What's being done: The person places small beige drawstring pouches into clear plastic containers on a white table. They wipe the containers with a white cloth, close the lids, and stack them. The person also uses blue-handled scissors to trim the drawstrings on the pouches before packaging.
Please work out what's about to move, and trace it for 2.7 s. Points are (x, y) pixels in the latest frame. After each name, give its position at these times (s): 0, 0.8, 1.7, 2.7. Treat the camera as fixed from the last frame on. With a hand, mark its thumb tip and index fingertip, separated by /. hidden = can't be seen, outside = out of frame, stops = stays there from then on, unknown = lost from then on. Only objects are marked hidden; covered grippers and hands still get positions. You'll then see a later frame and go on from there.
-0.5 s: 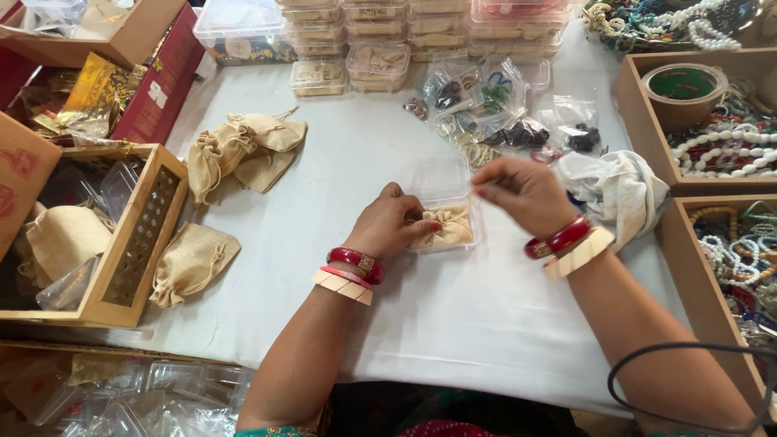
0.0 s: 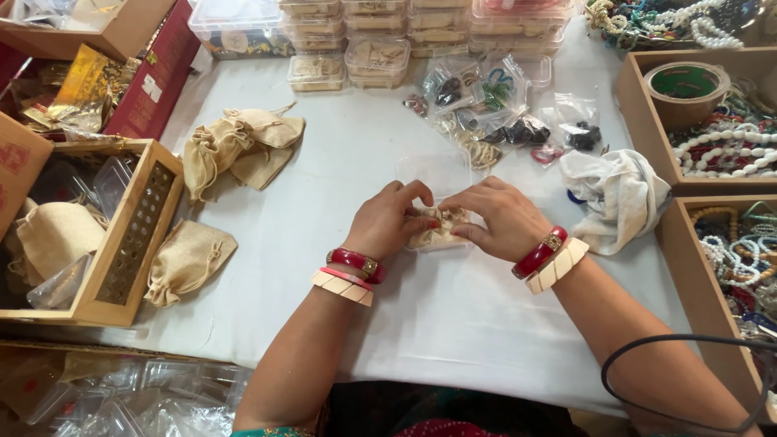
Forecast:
left hand: (435, 223)/(426, 204) (402, 212)/(390, 209) (417, 223)/(421, 201) (406, 220)/(429, 188)
right hand: (452, 232)/(444, 206) (455, 239)/(445, 222) (453, 240)/(447, 209) (461, 226)/(458, 223)

